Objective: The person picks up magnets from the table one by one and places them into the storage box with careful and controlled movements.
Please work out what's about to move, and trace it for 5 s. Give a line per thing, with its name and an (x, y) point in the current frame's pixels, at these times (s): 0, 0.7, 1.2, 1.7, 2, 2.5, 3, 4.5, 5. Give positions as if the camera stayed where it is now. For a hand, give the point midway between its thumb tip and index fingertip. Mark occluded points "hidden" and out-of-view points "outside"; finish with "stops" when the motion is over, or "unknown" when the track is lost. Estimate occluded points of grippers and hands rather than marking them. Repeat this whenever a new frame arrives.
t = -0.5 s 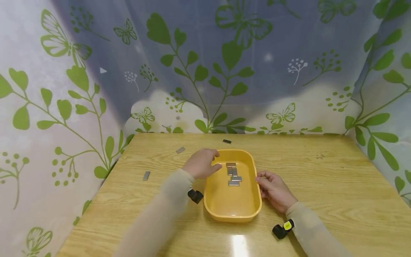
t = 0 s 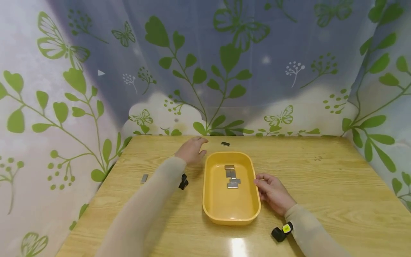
small rectangular silver magnet: (225, 143) (225, 143) (225, 145) (214, 148) hidden hidden hidden (186, 181) (186, 180)
left hand: (208, 146) (223, 143) (220, 147) (212, 155) (203, 160) (189, 181) (188, 186) (187, 182) (188, 181)

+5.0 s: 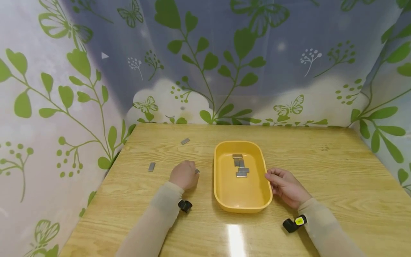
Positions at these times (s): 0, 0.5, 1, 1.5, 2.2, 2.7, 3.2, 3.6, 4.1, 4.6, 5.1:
small rectangular silver magnet: (197, 171) (197, 172) (200, 176) (201, 171) (200, 174) (200, 176) (200, 174) (201, 164) (205, 162) (215, 168) (231, 173)
left hand: (196, 171) (196, 172) (199, 177) (201, 172) (203, 172) (201, 174) (202, 172) (204, 163) (208, 160) (217, 166) (229, 172)

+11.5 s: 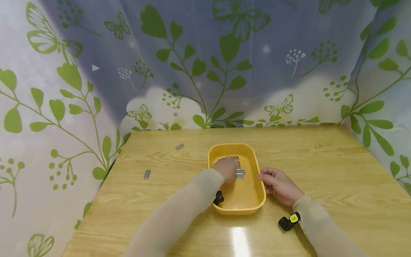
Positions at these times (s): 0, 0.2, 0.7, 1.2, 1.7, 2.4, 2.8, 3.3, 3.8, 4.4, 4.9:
small rectangular silver magnet: (180, 146) (180, 146) (180, 146) (180, 146) (180, 146) (180, 146) (182, 145) (183, 146) (182, 149) (183, 160) hidden
left hand: (232, 172) (232, 171) (234, 168) (223, 147) (185, 141) (183, 145) (184, 144) (182, 147) (183, 148) (182, 159) (184, 170)

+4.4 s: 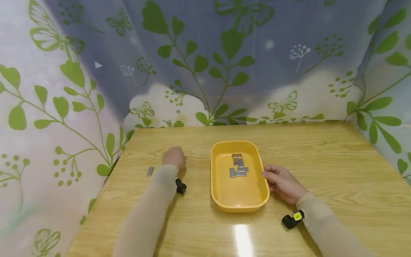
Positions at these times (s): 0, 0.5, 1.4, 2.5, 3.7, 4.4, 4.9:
small rectangular silver magnet: (186, 157) hidden hidden hidden (189, 169) hidden hidden
left hand: (185, 156) (186, 168) (188, 171) (187, 171) (192, 170) stops

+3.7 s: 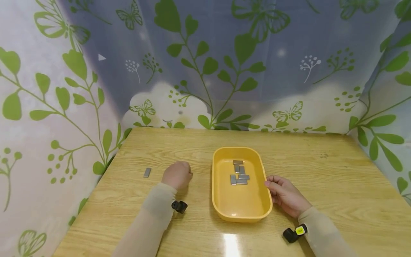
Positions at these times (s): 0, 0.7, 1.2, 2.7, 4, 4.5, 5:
small rectangular silver magnet: (191, 173) hidden hidden (197, 169) (240, 177) (250, 181) (247, 186)
left hand: (193, 174) (193, 173) (193, 175) (201, 170) (235, 178) (247, 180) (242, 184)

